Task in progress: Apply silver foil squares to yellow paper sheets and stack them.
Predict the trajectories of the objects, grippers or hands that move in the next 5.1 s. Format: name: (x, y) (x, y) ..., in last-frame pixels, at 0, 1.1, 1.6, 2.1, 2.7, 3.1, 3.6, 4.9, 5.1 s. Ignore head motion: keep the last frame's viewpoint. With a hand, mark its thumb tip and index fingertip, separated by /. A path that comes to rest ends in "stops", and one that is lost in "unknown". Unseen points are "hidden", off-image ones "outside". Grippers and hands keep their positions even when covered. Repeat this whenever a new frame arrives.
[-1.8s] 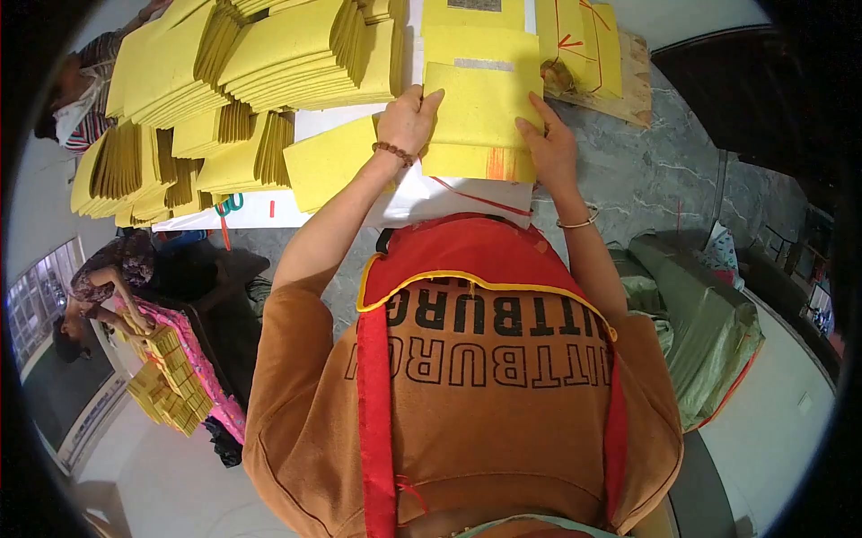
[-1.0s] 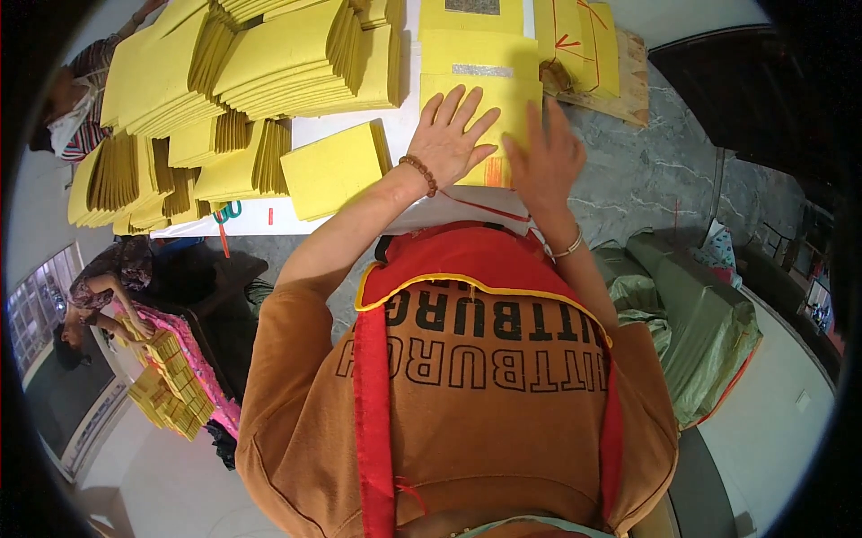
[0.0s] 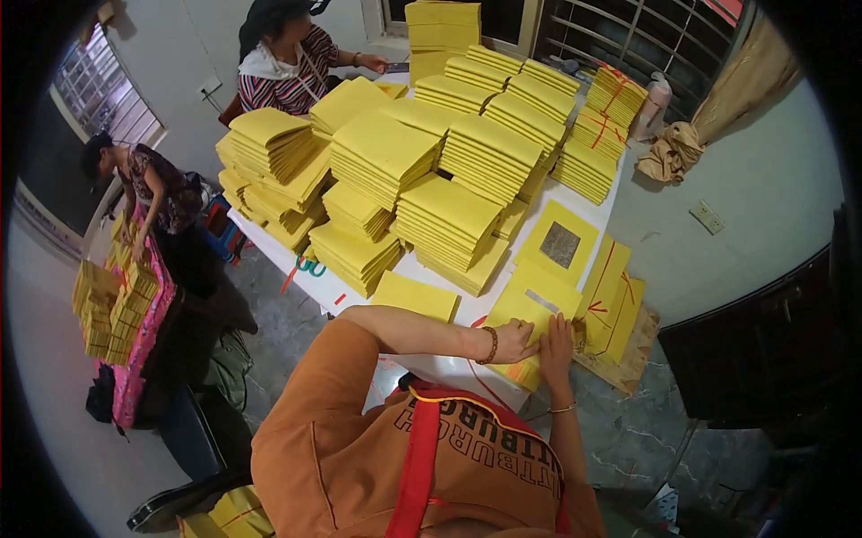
yellow paper sheets with silver foil: (525, 327) (418, 304) stops
left hand: (518, 354)/(535, 340) (404, 334)/(429, 310) (493, 367)/(506, 352) (501, 348)/(501, 345) (505, 343)/(500, 341) (506, 337)/(501, 339) (482, 328)/(511, 320) (501, 317)/(496, 283) (502, 317)/(495, 284)
right hand: (544, 337)/(556, 317) (552, 356)/(561, 340) (533, 360)/(541, 345) (542, 356)/(537, 347) (551, 352)/(540, 347) (552, 357)/(541, 348) (538, 365)/(541, 350) (552, 345)/(560, 337) (550, 346)/(558, 339)

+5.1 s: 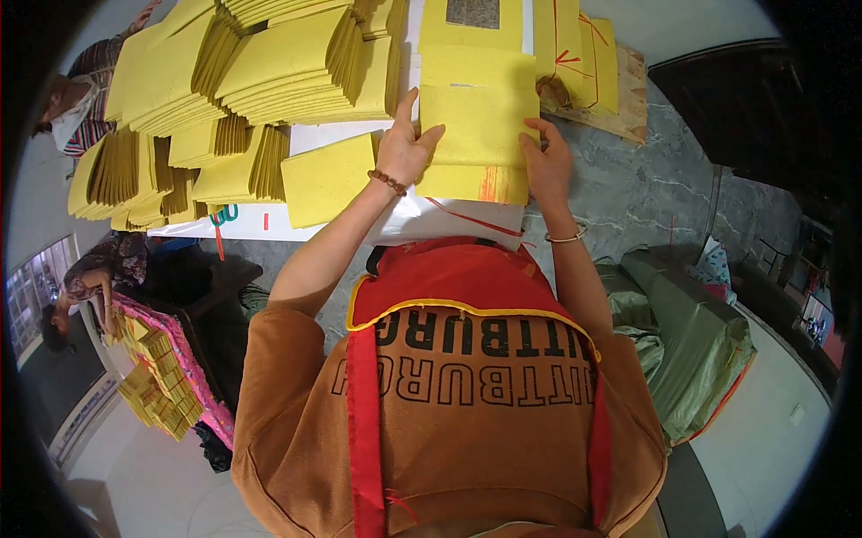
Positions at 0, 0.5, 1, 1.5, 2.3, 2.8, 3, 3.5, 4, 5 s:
yellow paper sheets with silver foil: (477, 126) (480, 126) (479, 123) (478, 124) (341, 169) (332, 170) stops
left hand: (441, 130)/(412, 95) (478, 134)/(479, 100) (489, 144)/(491, 110) (486, 155)/(497, 125) (344, 201)/(347, 168) (362, 200)/(364, 156) (452, 185)/(460, 158) (461, 173)/(459, 167) (460, 165)/(457, 164) (457, 159)/(454, 161)
right hand: (523, 138)/(530, 124) (525, 136)/(529, 122) (485, 192)/(497, 154) (536, 160)/(528, 140) (553, 148)/(548, 136) (517, 159)/(521, 142) (515, 158)/(518, 140) (518, 153)/(513, 144) (526, 145)/(514, 143) (515, 170)/(513, 154)

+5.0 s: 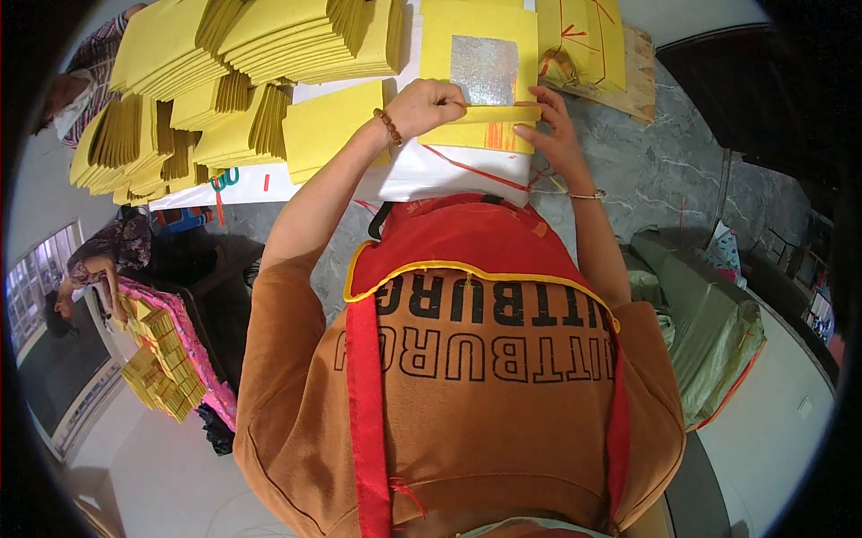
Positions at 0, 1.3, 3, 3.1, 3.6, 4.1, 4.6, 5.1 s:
yellow paper sheets with silver foil: (481, 70) (488, 87) (482, 86) (480, 87) (327, 130) stops
left hand: (461, 111)/(458, 115) (440, 91)/(425, 100) (478, 124)/(500, 92) (484, 115)/(505, 84) (330, 156)/(334, 121) (343, 170)/(349, 119) (467, 137)/(469, 124) (467, 114)/(463, 113)
right hand: (521, 125)/(518, 110) (521, 112)/(522, 94) (525, 131)/(523, 104) (565, 100)/(549, 86) (567, 98)/(557, 88) (521, 124)/(520, 112) (525, 117)/(518, 112) (532, 106)/(520, 109)

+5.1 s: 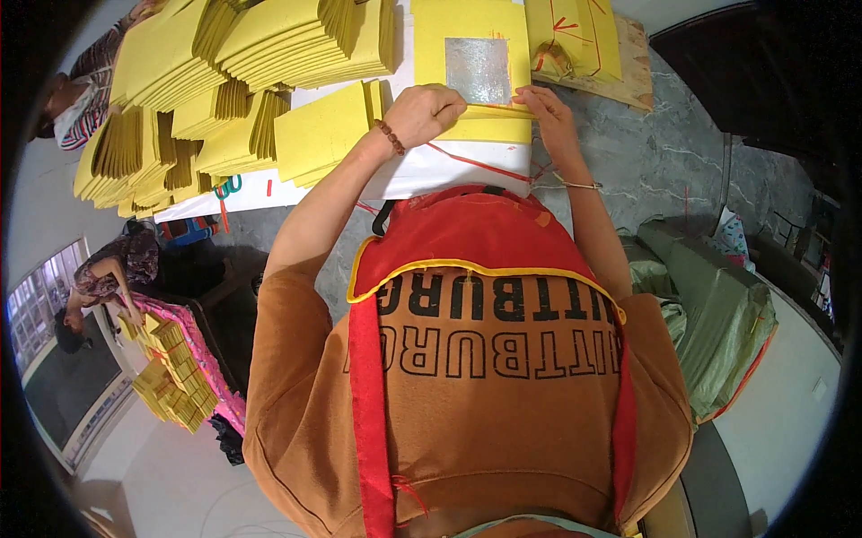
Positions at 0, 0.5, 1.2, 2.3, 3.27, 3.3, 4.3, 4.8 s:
yellow paper sheets with silver foil: (474, 71) (474, 69) (481, 101) (477, 80) (452, 82) (424, 88) (322, 129) (322, 129)
left hand: (463, 107)/(459, 107) (458, 106)/(456, 104) (430, 131)/(449, 119) (494, 117)/(492, 74) (437, 100)/(456, 60) (417, 102)/(433, 58) (428, 150)/(430, 110) (465, 119)/(461, 114)
right hand: (527, 96)/(515, 100) (520, 115)/(516, 104) (516, 143)/(508, 123) (514, 97)/(524, 73) (561, 102)/(556, 86) (558, 104)/(554, 87) (517, 116)/(512, 102) (526, 99)/(510, 102)

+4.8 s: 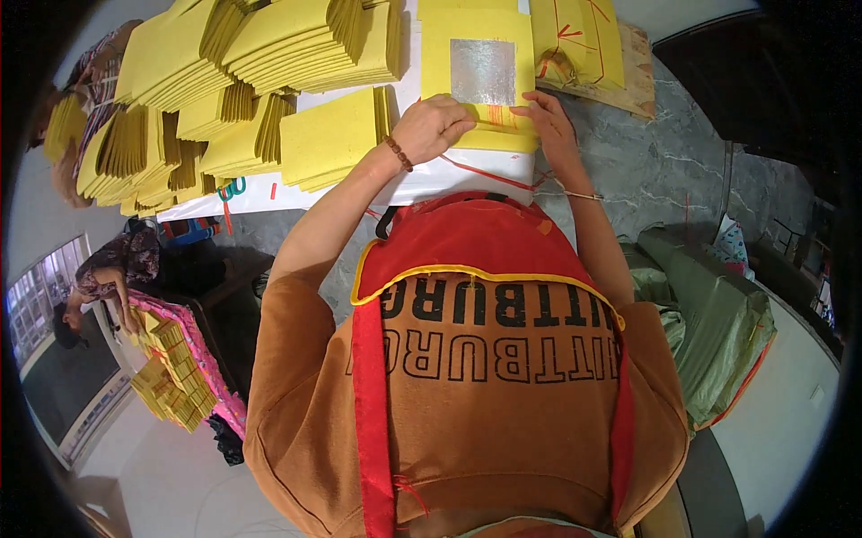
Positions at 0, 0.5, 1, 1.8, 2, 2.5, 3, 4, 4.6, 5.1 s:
yellow paper sheets with silver foil: (480, 74) (479, 73) (481, 71) (487, 84) (486, 85) (482, 89) (481, 86) (332, 125) (330, 133) (319, 132)
left hand: (470, 127)/(466, 122) (467, 115)/(464, 116) (435, 114)/(458, 86) (448, 82)/(432, 94) (447, 83)/(433, 87) (500, 109)/(502, 72) (481, 117)/(496, 83) (334, 155)/(328, 117) (362, 177)/(338, 127) (379, 144)/(360, 107)
right hand: (531, 108)/(514, 111) (542, 102)/(526, 97) (518, 117)/(516, 108) (519, 104)/(533, 77) (517, 104)/(527, 81) (515, 106)/(528, 85) (487, 139)/(506, 100) (411, 171)/(402, 126) (374, 167)/(392, 110) (483, 111)/(482, 79)

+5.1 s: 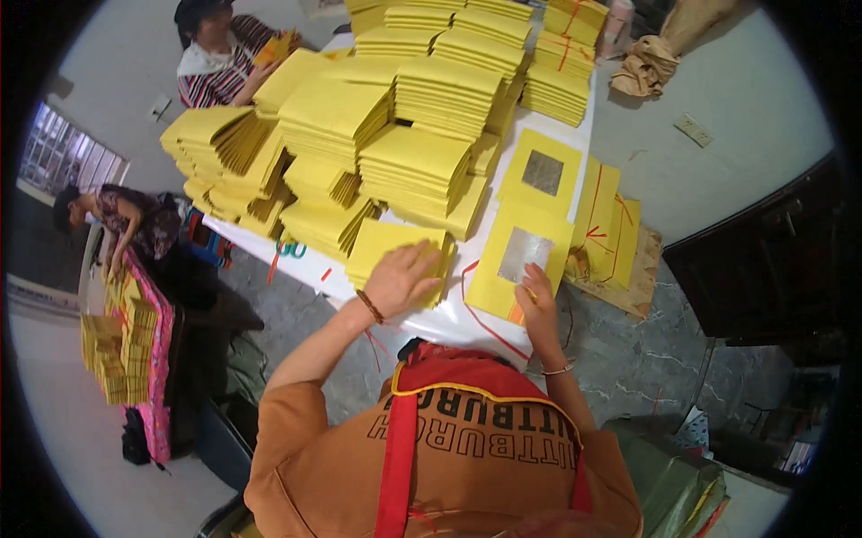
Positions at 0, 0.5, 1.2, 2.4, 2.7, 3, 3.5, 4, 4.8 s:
left hand: (437, 285)/(436, 251) (500, 325)/(515, 296) (513, 289)/(508, 286) (491, 298)/(510, 270) (489, 261)/(499, 254) (490, 270)/(492, 266) (496, 239)/(483, 242) (494, 236)/(486, 232) (525, 282)/(538, 253)
right hand: (517, 290)/(524, 266) (538, 307)/(542, 292) (550, 298)/(542, 293) (542, 301)/(547, 286) (546, 296)/(552, 279) (541, 303)/(543, 286) (553, 272)/(560, 257) (546, 276)/(556, 264) (511, 310)/(530, 283)

